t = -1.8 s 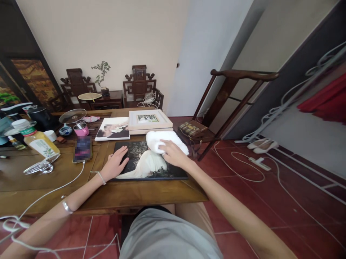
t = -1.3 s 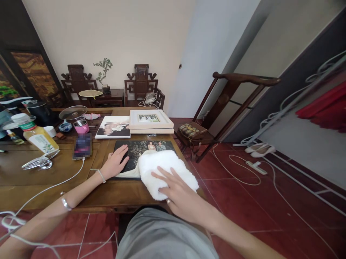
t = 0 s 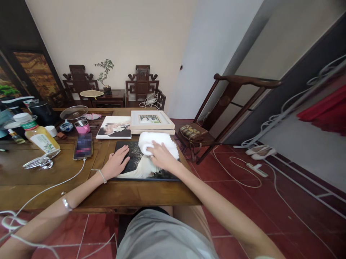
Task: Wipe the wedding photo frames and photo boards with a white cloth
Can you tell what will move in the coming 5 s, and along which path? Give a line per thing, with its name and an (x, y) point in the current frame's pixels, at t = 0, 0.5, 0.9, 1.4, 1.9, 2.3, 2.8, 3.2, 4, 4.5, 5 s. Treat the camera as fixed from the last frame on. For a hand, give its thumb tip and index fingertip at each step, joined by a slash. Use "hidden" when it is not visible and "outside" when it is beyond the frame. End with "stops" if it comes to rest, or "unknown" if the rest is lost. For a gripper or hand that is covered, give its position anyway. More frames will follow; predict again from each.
white cloth: (158, 144) (140, 164) (179, 156) (138, 161) (191, 114) (201, 154) (186, 158) (177, 160) (176, 159) (173, 153) (172, 153)
large wedding photo board with white back: (148, 161) (148, 161) (148, 161) (148, 161) (160, 131) (162, 144) (149, 161) (149, 164) stops
left hand: (129, 157)/(131, 150) (118, 144)/(123, 140) (117, 145)/(115, 140) (104, 138)/(110, 141) (113, 139)/(117, 139) (124, 146)/(127, 143) (120, 145)/(121, 144) (122, 147)/(123, 148) (126, 158)/(117, 159) (132, 163)/(131, 152) (130, 161)/(130, 151)
right hand: (154, 157)/(145, 152) (149, 185)/(136, 187) (186, 175)/(175, 175) (129, 183)/(126, 179) (169, 140)/(175, 145) (188, 140)/(199, 135) unknown

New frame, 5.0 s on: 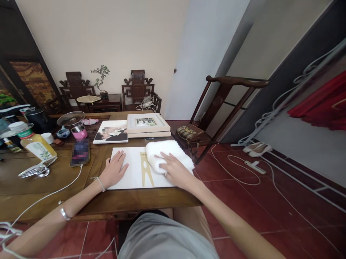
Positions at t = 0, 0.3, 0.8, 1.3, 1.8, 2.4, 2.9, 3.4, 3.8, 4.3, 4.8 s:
white cloth: (169, 155) (178, 177) (166, 149) (178, 171) (170, 160) (164, 152) (160, 179) (148, 147) (152, 185) (142, 148) (149, 173)
right hand: (170, 173)/(158, 172) (186, 200)/(170, 201) (166, 162)/(156, 161) (188, 192)/(170, 193) (169, 177)/(156, 172) (162, 166)/(152, 163) (165, 203)/(150, 203) (145, 160)/(136, 157) (142, 208)/(136, 202) (136, 163)/(129, 158) (143, 194)/(135, 190)

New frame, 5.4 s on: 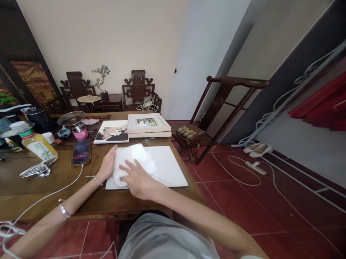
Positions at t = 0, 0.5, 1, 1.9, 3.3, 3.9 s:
white cloth: (134, 163) (144, 149) (131, 147) (172, 162) (166, 145) (175, 171)
left hand: (114, 149)/(117, 145) (127, 164)/(129, 156) stops
right hand: (131, 184)/(122, 181) (141, 159)/(135, 159) (129, 150)/(126, 150) (180, 187)/(167, 187) (165, 158)/(156, 156) (182, 193)/(168, 193)

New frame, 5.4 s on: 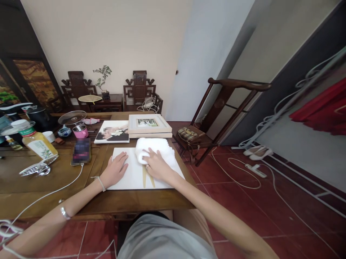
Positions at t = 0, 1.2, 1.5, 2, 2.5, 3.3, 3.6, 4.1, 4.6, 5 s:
white cloth: (155, 150) (149, 161) (154, 181) (146, 151) (140, 178) (126, 146) (161, 145) (177, 173) (164, 146) (171, 170)
left hand: (127, 164)/(129, 157) (126, 164)/(129, 157) (126, 165)/(129, 157) (126, 161)/(128, 154) (116, 150)/(121, 146) (126, 163)/(129, 159) (125, 164)/(129, 157) (125, 163)/(129, 158) (124, 161)/(128, 155) (124, 161)/(128, 155)
right hand: (149, 166)/(142, 161) (145, 178)/(136, 172) (148, 205)/(140, 200) (139, 167)/(133, 161) (142, 202)/(131, 203) (117, 155)/(116, 151) (156, 151)/(154, 154) (182, 196)/(172, 198) (160, 158)/(153, 156) (172, 189)/(164, 190)

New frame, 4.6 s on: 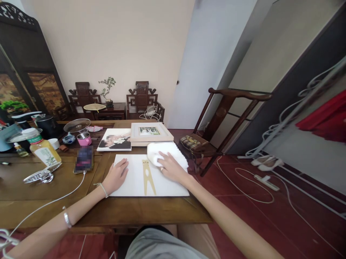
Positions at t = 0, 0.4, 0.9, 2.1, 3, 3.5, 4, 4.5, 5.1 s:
white cloth: (167, 155) (175, 180) (168, 153) (165, 155) (171, 163) (171, 162) (175, 172) (161, 156) (154, 173)
right hand: (163, 167)/(156, 165) (176, 202)/(168, 202) (162, 163)/(157, 160) (163, 169)/(156, 165) (169, 180)/(160, 177) (168, 177)/(162, 176) (174, 190)/(166, 189) (151, 163)/(148, 164) (153, 194)/(142, 192)

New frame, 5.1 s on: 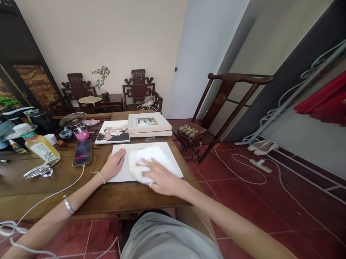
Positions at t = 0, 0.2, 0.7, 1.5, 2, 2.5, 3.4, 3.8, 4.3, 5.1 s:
white cloth: (151, 163) (146, 145) (149, 179) (130, 166) (141, 144) (150, 147) (167, 154) (162, 143) (174, 169) (174, 171)
left hand: (124, 158)/(128, 152) (124, 158)/(128, 152) (124, 158)/(128, 152) (113, 147)/(119, 143) (124, 160)/(129, 154) stops
right hand: (151, 182)/(141, 181) (137, 160)/(134, 157) (140, 203)/(134, 196) (131, 185)/(122, 185) (130, 146)/(131, 149) unknown

